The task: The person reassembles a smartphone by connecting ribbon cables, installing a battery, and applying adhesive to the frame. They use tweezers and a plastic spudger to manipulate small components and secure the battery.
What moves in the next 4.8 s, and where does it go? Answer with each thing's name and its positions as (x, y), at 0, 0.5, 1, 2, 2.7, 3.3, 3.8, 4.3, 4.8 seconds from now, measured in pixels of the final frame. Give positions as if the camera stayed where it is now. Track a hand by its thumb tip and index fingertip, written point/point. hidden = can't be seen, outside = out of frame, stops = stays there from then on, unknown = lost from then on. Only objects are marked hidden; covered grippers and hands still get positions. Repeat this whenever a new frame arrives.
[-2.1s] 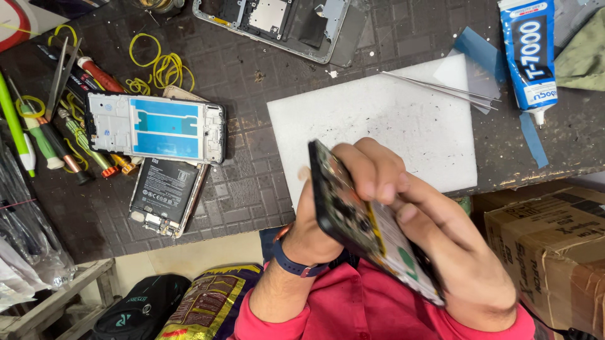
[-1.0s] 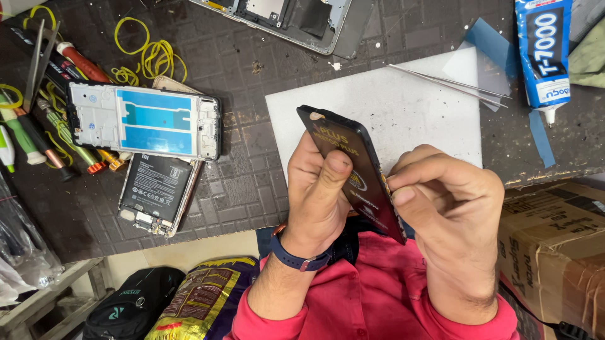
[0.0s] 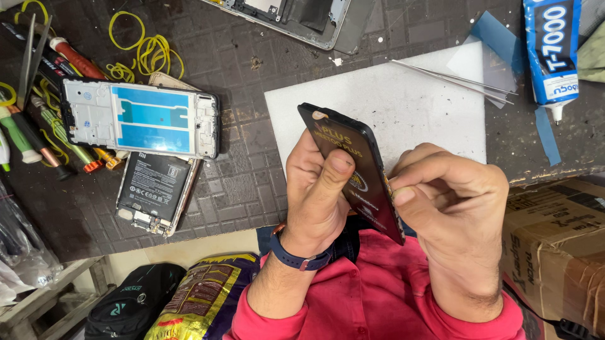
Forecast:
silver tweezers: (456, 80) (456, 80) (568, 105) (496, 195) (500, 201) (503, 206) stops
left hand: (340, 158)/(347, 139) (345, 161)/(354, 142) (331, 159)/(347, 137) (329, 153)/(344, 134) (332, 154)/(344, 130) (329, 157)/(340, 130) (328, 157)/(339, 128) (331, 156)/(340, 133) (328, 154)/(337, 127)
right hand: (393, 190)/(394, 183) (471, 111)/(491, 89) (547, 103)/(527, 112) (441, 197)/(464, 181) (438, 196)/(465, 188) (433, 193)/(466, 188) (430, 197)/(461, 190) (430, 194)/(462, 187) (427, 199)/(460, 190)

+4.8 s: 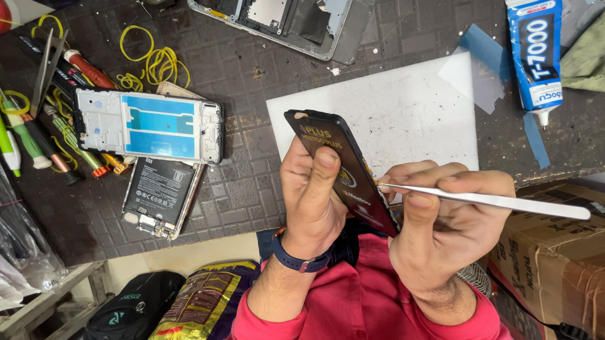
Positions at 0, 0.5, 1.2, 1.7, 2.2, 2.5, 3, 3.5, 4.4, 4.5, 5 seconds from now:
opened black smartphone: (344, 173) (344, 172) (344, 172) (344, 172) (343, 168) (344, 172) (316, 195) (297, 198) (299, 198) (300, 193) (307, 197)
silver tweezers: (486, 199) (486, 201) (488, 202) (485, 189) (516, 130) (463, 73) (453, 86) (448, 81) (446, 90) stops
left hand: (326, 153)/(335, 130) (326, 154)/(337, 130) (326, 155)/(337, 131) (326, 156)/(337, 132) (319, 147)/(331, 133) (319, 146)/(335, 141) (279, 162)/(324, 139) (265, 162)/(343, 96) (246, 157)/(348, 93) (253, 160)/(348, 93) (263, 157)/(357, 97)
right hand: (417, 192)/(449, 185) (419, 190)/(448, 185) (419, 192)/(449, 186) (435, 184)/(453, 171) (496, 118)/(497, 111) (454, 99)/(460, 88) (446, 106)/(459, 86) (439, 103)/(455, 86) (471, 139)/(487, 129) (439, 180)/(455, 171) (351, 209)/(346, 205)

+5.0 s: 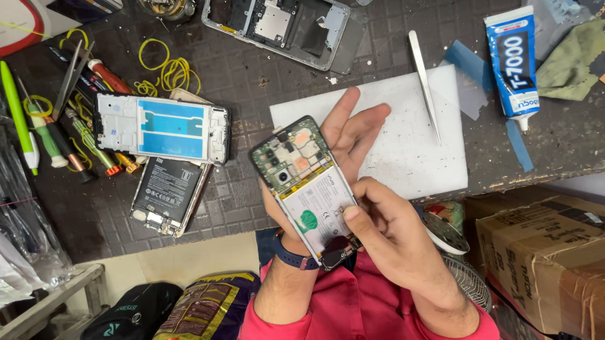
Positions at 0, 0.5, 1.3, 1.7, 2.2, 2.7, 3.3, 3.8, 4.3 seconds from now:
opened black smartphone: (307, 192) (343, 162) (370, 149) (370, 150) (367, 151) stops
left hand: (270, 148)/(351, 101) (302, 162)/(307, 90) (266, 203)/(249, 159) (266, 215)/(251, 172) (279, 207)/(262, 183) (321, 199)/(285, 184) (314, 193)/(286, 171) (317, 193)/(296, 178) (317, 191)/(298, 173)
right hand: (348, 207)/(343, 205) (396, 177)/(382, 174) (414, 139)/(401, 124) (412, 132)/(391, 115) (407, 130)/(383, 117) (399, 132)/(374, 121) (395, 127)/(375, 114) (305, 42)/outside (295, 38)/outside

